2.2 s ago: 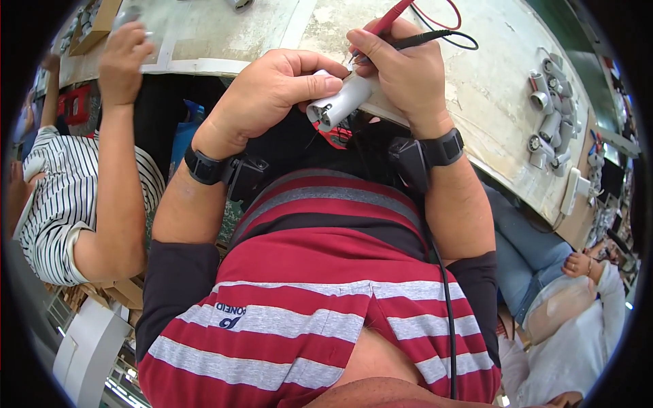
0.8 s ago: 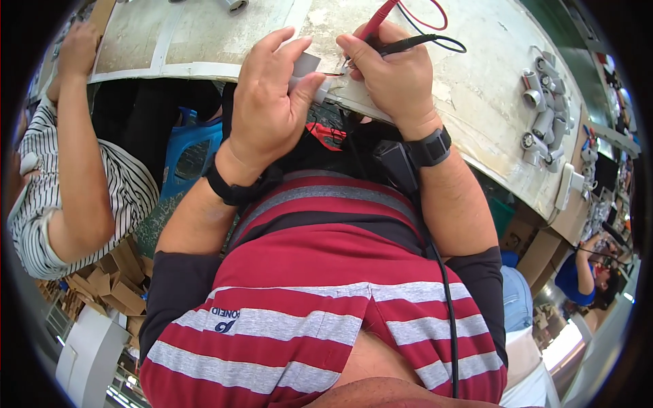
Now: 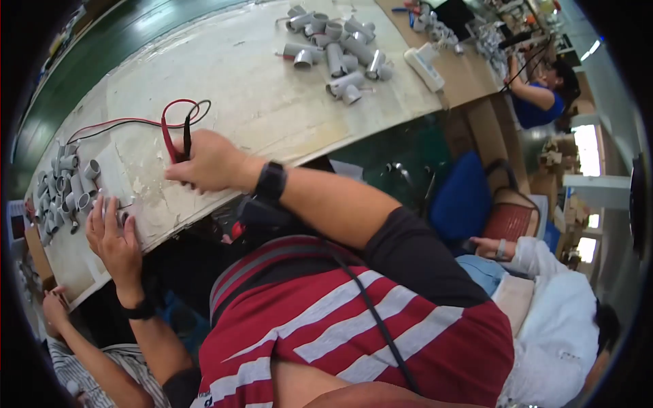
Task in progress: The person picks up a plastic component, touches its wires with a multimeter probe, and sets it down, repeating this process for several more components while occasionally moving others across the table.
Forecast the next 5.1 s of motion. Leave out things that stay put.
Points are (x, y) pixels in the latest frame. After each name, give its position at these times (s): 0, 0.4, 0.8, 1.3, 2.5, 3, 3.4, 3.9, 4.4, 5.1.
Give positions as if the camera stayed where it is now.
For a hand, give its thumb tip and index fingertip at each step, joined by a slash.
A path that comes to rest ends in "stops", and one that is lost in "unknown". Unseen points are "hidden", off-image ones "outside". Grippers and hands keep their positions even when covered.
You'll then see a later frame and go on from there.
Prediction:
red and black multimeter probes: (179, 149) hidden hidden hidden (231, 122) (196, 151) (193, 152) (212, 153) (228, 172) (221, 153)
gray plastic component with wires: (122, 217) hidden hidden hidden (112, 209) stops
gray plastic component with wires: (300, 53) (300, 53) (305, 64) (306, 67) (158, 183) (160, 199) (162, 198) (173, 198) (179, 223) (129, 235)
left hand: (128, 220)/(115, 199) (281, 109)/(300, 83) (291, 61)/(291, 57) (303, 74)/(299, 56) (170, 186)/(147, 178) (178, 202)/(150, 191) (180, 203)/(151, 192) (190, 210)/(162, 193) (198, 234)/(165, 214) (149, 247)/(122, 228)
right hand: (167, 175)/(179, 175) (202, 161)/(205, 158) (208, 164)/(218, 160) (201, 171)/(207, 168) (203, 140)/(206, 143) (175, 164)/(179, 163) (173, 171)/(180, 170) (195, 164)/(198, 167) (208, 184)/(209, 187) (203, 154)/(204, 158)

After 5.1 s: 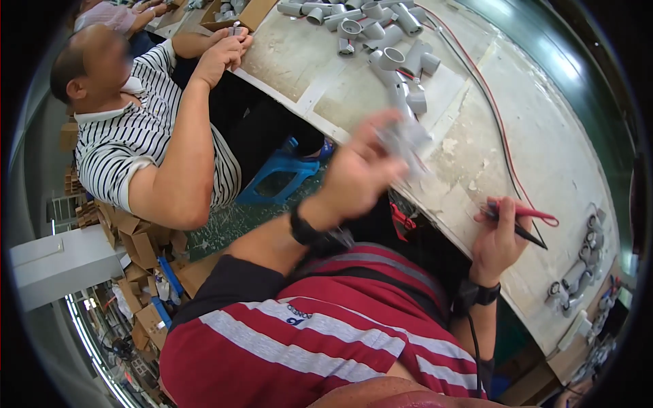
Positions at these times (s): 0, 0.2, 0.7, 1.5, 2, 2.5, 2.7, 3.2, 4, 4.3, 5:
red and black multimeter probes: (518, 219) (517, 214) (514, 208) (493, 177) (518, 201) (504, 192) (503, 190) (502, 189) (500, 189) (501, 191) (500, 187)
gray plastic component with wires: (404, 98) (404, 98) (409, 84) hidden hidden hidden hidden hidden hidden hidden hidden
gray plastic component with wires: (405, 140) (338, 71) (338, 69) hidden hidden hidden hidden hidden hidden hidden hidden
gray plastic component with wires: hidden hidden hidden (579, 266) (508, 233) (438, 193) (441, 196) (444, 188) (450, 176) (459, 168) (339, 76)
left hand: (414, 177)/(408, 129) (346, 88)/(319, 57) (422, 101)/(424, 61) (553, 288)/(562, 284) (517, 221)/(520, 209) (444, 175)/(439, 172) (447, 178)/(441, 174) (445, 172)/(443, 164) (455, 191)/(450, 149) (456, 192)/(457, 145) (363, 82)/(349, 54)
right hand: (512, 200)/(506, 200) (504, 192)/(499, 192) (501, 190)/(497, 188) (472, 183)/(469, 180) (493, 194)/(486, 189) (488, 178)/(485, 178) (486, 177)/(483, 177) (479, 177)/(480, 177) (477, 177)/(479, 177) (480, 177)/(480, 180) (480, 180)/(476, 188)

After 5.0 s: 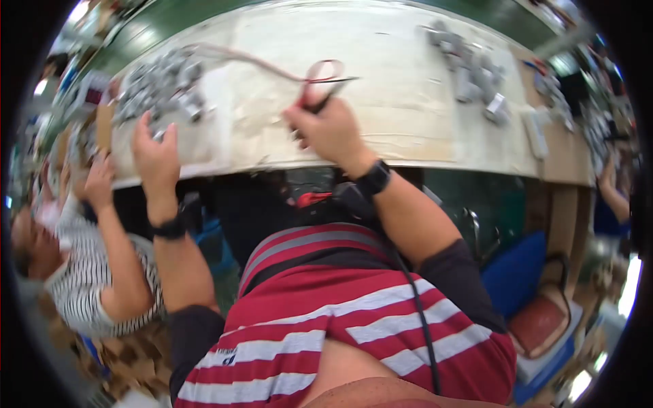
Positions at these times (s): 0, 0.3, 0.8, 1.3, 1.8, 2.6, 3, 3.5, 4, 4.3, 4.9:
red and black multimeter probes: (311, 100) (315, 98) (322, 94) (328, 91) (313, 93) (298, 93) (298, 98) (300, 95) (304, 99) (323, 96) (336, 101)
gray plastic component with wires: (158, 136) (173, 115) (173, 115) hidden hidden hidden hidden hidden hidden hidden hidden
gray plastic component with wires: hidden hidden hidden (260, 64) (245, 114) (259, 119) (259, 123) (255, 125) (262, 122) (204, 125) hidden
left hand: (174, 127)/(157, 117) (433, 70)/(445, 54) (444, 46)/(440, 34) (257, 67)/(260, 27) (265, 126)/(245, 95) (272, 125)/(249, 96) (272, 130)/(248, 102) (266, 125)/(242, 110) (279, 134)/(253, 99) (217, 131)/(186, 109) (231, 89)/(205, 60)
right hand: (289, 111)/(294, 119) (308, 119)/(309, 121) (295, 124)/(288, 107) (306, 102)/(309, 108) (292, 90)/(293, 92) (274, 102)/(281, 104) (274, 103)/(284, 106) (275, 104)/(283, 105) (281, 104)/(288, 109) (300, 94)/(300, 99) (319, 117)/(322, 117)

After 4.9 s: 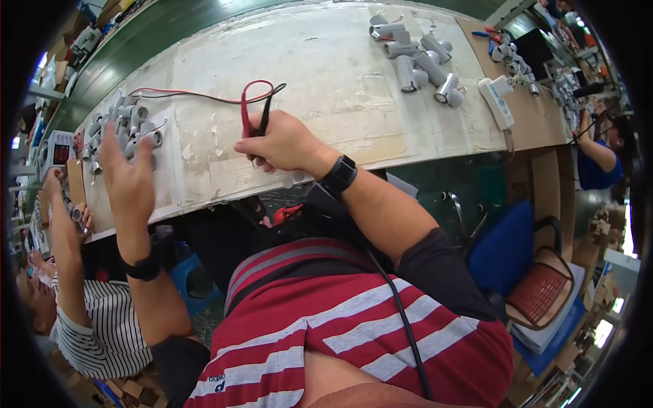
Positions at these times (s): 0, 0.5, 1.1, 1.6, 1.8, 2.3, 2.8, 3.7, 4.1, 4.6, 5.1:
red and black multimeter probes: (254, 122) (255, 122) (256, 122) (249, 125) (243, 131) (245, 139) (245, 139) (245, 137) (252, 134) (271, 121) (272, 108)
gray plastic component with wires: (401, 48) (323, 65) (186, 133) (190, 171) (189, 173) (188, 182) (188, 184) (185, 184) (192, 173) (113, 194) (109, 184)
left hand: (151, 141)/(124, 120) (395, 52)/(426, 31) (193, 154)/(183, 98) (210, 177)/(184, 145) (214, 179)/(187, 149) (218, 184)/(189, 155) (219, 185)/(191, 157) (219, 186)/(192, 157) (224, 175)/(195, 145) (127, 186)/(123, 193) (316, 67)/(319, 41)
right hand: (239, 144)/(244, 144) (241, 146)/(225, 131) (236, 141)/(245, 144) (224, 135)/(229, 135) (220, 143)/(227, 142) (222, 148)/(230, 145) (224, 148)/(231, 146) (224, 144)/(231, 144) (232, 141)/(238, 143) (247, 126)/(250, 131) (242, 121)/(245, 118)

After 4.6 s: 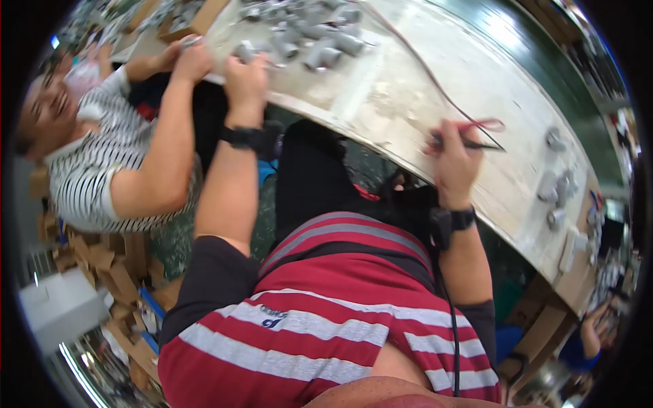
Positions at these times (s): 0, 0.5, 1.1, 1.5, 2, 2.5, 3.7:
red and black multimeter probes: (464, 136) (466, 125) (468, 114) (469, 107) (445, 112) (450, 111) (438, 107)
gray plastic component with wires: (248, 53) (293, 44) hidden hidden hidden hidden hidden
gray plastic component with wires: (554, 139) (554, 139) (557, 131) (415, 114) (389, 122) stops
left hand: (260, 58)/(247, 60) (525, 140)/(534, 122) (547, 121)/(554, 115) (412, 117)/(416, 96) (398, 134)/(390, 101) (399, 128)/(392, 96) (389, 131)/(409, 102)
right hand: (444, 120)/(440, 125) (436, 110)/(437, 108) (424, 95)/(422, 87) (445, 114)/(443, 114) (424, 102)/(422, 106) stops

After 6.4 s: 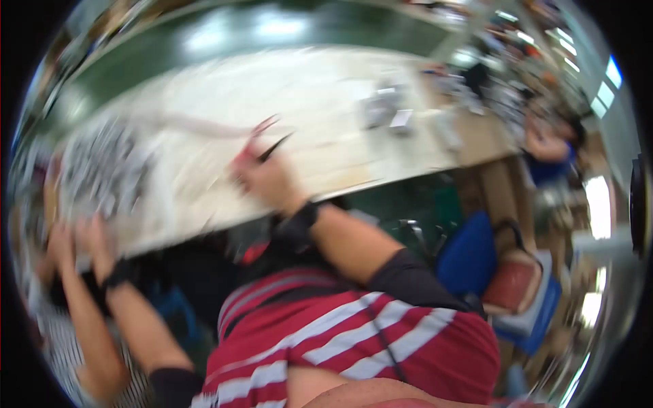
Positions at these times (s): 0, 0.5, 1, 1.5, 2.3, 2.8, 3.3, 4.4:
red and black multimeter probes: (257, 151) (255, 161) (268, 157) (282, 152) (271, 151) (264, 160) stops
gray plastic component with wires: (373, 112) (373, 112) (399, 125) (223, 202) (217, 187) (218, 191) (217, 193) (214, 188)
left hand: (102, 216)/(90, 212) (371, 208)/(388, 181) (390, 130)/(395, 102) (227, 215)/(220, 175) (197, 177)/(223, 180) (197, 183)/(220, 182) (197, 186)/(222, 182) (211, 179)/(220, 172)
right hand: (238, 169)/(239, 169) (243, 181)/(240, 174) (233, 190)/(226, 168) (263, 158)/(264, 160) (249, 151)/(252, 153) (242, 165)/(247, 164) (244, 167)/(250, 165) (244, 166)/(250, 170)

